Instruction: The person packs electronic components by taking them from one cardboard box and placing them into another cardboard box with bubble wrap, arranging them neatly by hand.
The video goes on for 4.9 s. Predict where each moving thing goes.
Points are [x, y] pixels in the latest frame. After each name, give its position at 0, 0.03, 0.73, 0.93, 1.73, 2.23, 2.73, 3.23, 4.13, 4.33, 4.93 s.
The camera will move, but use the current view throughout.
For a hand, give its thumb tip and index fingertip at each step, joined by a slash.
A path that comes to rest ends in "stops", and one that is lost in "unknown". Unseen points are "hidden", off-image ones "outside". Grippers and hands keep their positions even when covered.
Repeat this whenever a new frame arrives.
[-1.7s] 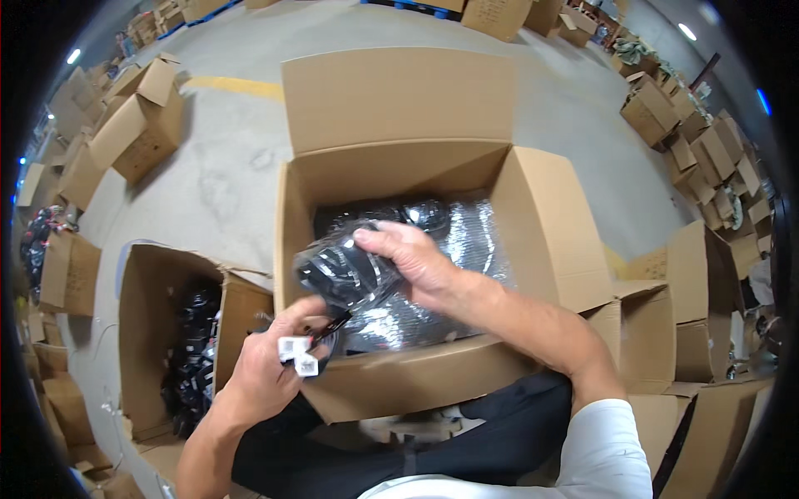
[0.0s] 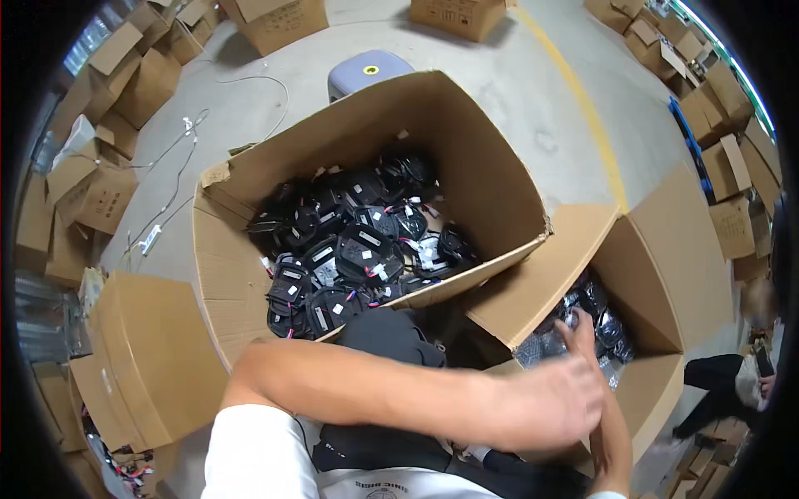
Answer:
black plastic-wrapped component: [551, 339] [550, 338] [541, 310] stops
black plastic-wrapped component: hidden hidden [352, 253] [354, 257] [339, 173] [661, 214] [656, 341] [566, 325] stops
black plastic-wrapped component: hidden hidden hidden hidden [302, 213] [406, 226] [550, 250] [565, 288] [602, 357] [581, 363] [583, 363]
left hand: [552, 424]/[578, 396] [545, 398]/[569, 368] [340, 264]/[334, 251] [351, 271]/[343, 261] [304, 186]/[310, 173] [534, 220]/[572, 183] [592, 195]/[591, 176] [603, 239]/[608, 220] [643, 275]/[615, 268] [643, 277]/[616, 268] [612, 405]/[616, 380]
right hand: [555, 321]/[568, 310] [553, 328]/[564, 316] [549, 389]/[549, 384] [552, 387]/[553, 382] [532, 357]/[535, 339] [633, 198]/[614, 186] [652, 338]/[653, 328] [569, 329]/[565, 327] [610, 355]/[604, 354] [593, 363]/[588, 361] [592, 375]/[591, 375]

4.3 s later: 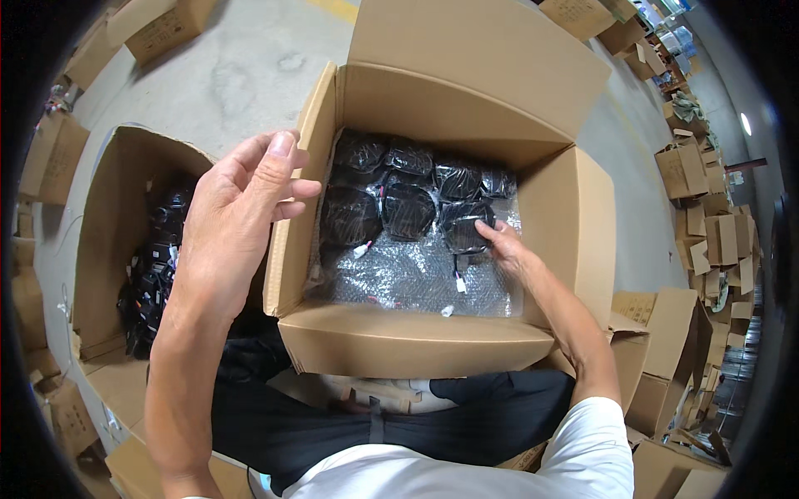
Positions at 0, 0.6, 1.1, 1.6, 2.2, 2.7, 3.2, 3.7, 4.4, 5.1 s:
black plastic-wrapped component: hidden [110, 404] [164, 360] [127, 363] [453, 126] [490, 227] [499, 229] stops
black plastic-wrapped component: hidden hidden hidden [177, 358] [266, 296] [293, 312] [375, 233] [360, 254] [347, 274] [347, 274]
black plastic-wrapped component: hidden hidden hidden hidden hidden hidden hidden hidden [217, 281] [143, 275]
left hand: [283, 131]/[294, 142] [306, 374]/[298, 325] [206, 371]/[189, 341] [128, 341]/[129, 334] [127, 146]/[161, 188] [238, 173]/[253, 215] [247, 223]/[279, 211] [312, 270]/[257, 167] [205, 290]/[197, 261] [116, 279]/[111, 258]
right hand: [477, 221]/[474, 220] [484, 234]/[488, 232] [458, 299]/[462, 305] [436, 302]/[440, 295] [456, 166]/[476, 130] [505, 227]/[518, 224] [391, 187]/[351, 216] [390, 274]/[386, 254] [396, 312]/[395, 315] [333, 289]/[334, 283]

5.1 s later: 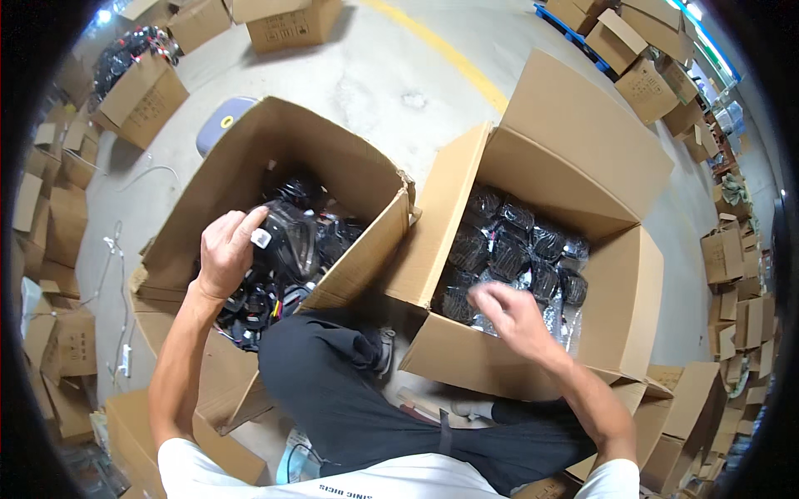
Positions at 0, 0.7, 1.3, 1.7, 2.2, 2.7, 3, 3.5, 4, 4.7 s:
black plastic-wrapped component: [290, 240] [528, 302] [509, 303] [497, 303] stops
black plastic-wrapped component: hidden [479, 300] [509, 288] [531, 324] stops
black plastic-wrapped component: hidden hidden hidden hidden [330, 243] [333, 250] [303, 210] [617, 251] [562, 330] [554, 335]
left hand: [254, 232]/[266, 210] [470, 184]/[464, 164] [496, 184]/[491, 192] [520, 330]/[511, 325] [532, 344]/[523, 326] [346, 234]/[328, 243] [329, 218]/[314, 213] [561, 311]/[558, 226] [534, 340]/[534, 323] [509, 351]/[518, 334]
right hand: [479, 295]/[471, 293] [533, 298]/[541, 279] [543, 315]/[552, 291] [553, 307]/[544, 310] [550, 319]/[553, 313] [517, 367]/[529, 347] [519, 362]/[526, 341] [645, 253]/[610, 225] [574, 309]/[569, 310] [548, 353]/[566, 321]

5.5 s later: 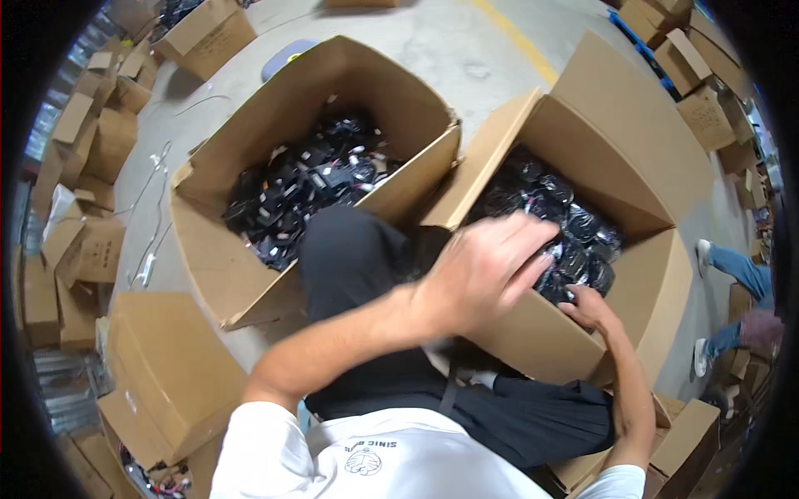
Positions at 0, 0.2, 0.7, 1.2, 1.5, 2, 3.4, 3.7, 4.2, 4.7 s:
black plastic-wrapped component: [573, 297] [581, 306] [602, 332] [602, 332] [602, 332] hidden hidden hidden hidden hidden
bubble wrap sheet: hidden hidden [604, 430] [602, 412] [628, 426] [716, 429] [578, 239] [549, 247] [540, 229] [544, 239]
left hand: [527, 266]/[537, 238] [438, 318]/[448, 309] [438, 289]/[439, 279] [473, 319]/[476, 305] [505, 321]/[509, 309] [666, 403]/[694, 353] [528, 266]/[559, 214] [467, 265]/[484, 227] [485, 277]/[487, 265] [326, 160]/[303, 151]
right hand: [558, 305]/[565, 286] [609, 298]/[616, 278] [613, 424]/[613, 429] [590, 413]/[586, 421] [654, 420]/[642, 433] [700, 435]/[700, 434] [652, 225]/[661, 224] [621, 233]/[630, 223] [561, 323]/[573, 287] [499, 325]/[515, 296]

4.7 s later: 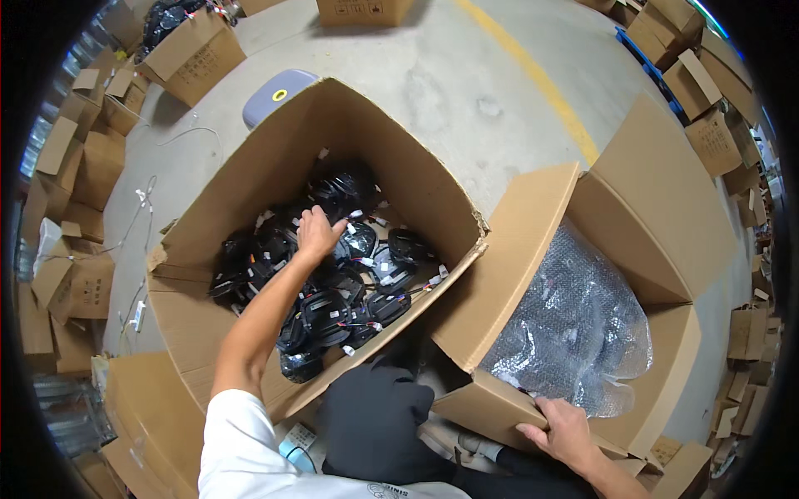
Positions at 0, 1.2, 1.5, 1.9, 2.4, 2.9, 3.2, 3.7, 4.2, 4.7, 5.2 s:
black plastic-wrapped component: hidden [329, 199] [609, 269] [664, 269] [536, 235] [565, 257] stops
black plastic-wrapped component: hidden [292, 284] [432, 410] [475, 446] [489, 412] [549, 374] [587, 267] [597, 277] stops
black plastic-wrapped component: hidden hidden hidden hidden hidden hidden hidden hidden [334, 290] [344, 290] [339, 310]
left hand: [343, 220]/[315, 206] [281, 180]/[284, 175] [535, 242]/[548, 239] [604, 333]/[584, 301] [550, 260]/[546, 248] [636, 382]/[660, 298] [610, 411]/[639, 378] [594, 445]/[610, 425] [364, 247]/[352, 234] [346, 311]/[331, 265] [348, 310]/[331, 297]
right hand: [520, 430]/[539, 402] [518, 419]/[539, 397] [581, 359]/[540, 305] [687, 286]/[670, 259] [547, 238]/[542, 250] [596, 327]/[516, 331] [627, 285]/[615, 270] [590, 282]/[587, 290] [522, 423]/[537, 403] stops

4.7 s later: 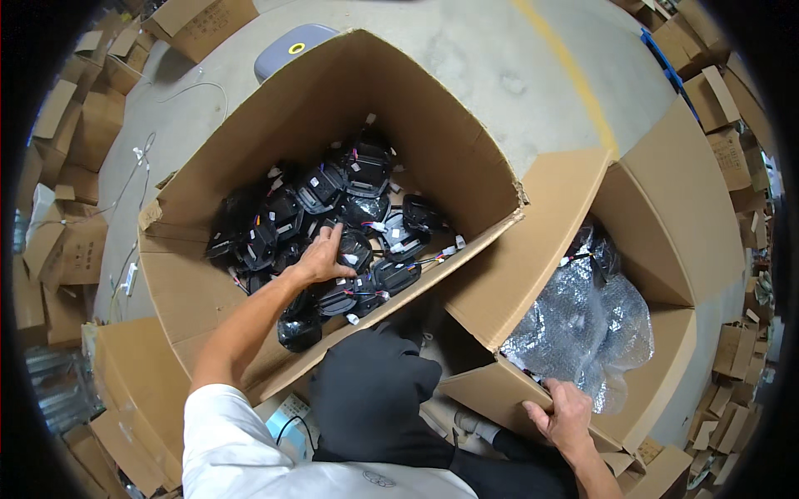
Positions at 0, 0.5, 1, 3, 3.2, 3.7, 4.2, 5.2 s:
black plastic-wrapped component: [350, 253] [343, 273] [341, 176] [620, 295] stops
black plastic-wrapped component: hidden [317, 316] [284, 286] [654, 323] [634, 318] stops
black plastic-wrapped component: [367, 167] [367, 167] [367, 167] [367, 167] [367, 167] [371, 174] [491, 223] [581, 296]
left hand: [350, 276]/[337, 226] [352, 274]/[334, 260] [295, 109]/[312, 132] [591, 463]/[611, 442] [580, 345]/[585, 321] [376, 181]/[359, 153] [485, 124]/[488, 150] [360, 163]/[348, 141]
right hand: [527, 404]/[547, 384] [526, 399]/[550, 381] [533, 385]/[569, 354] [627, 325]/[626, 328] [615, 343]/[615, 340] [564, 403]/[562, 400] [542, 249]/[555, 194] [576, 293]/[617, 259]

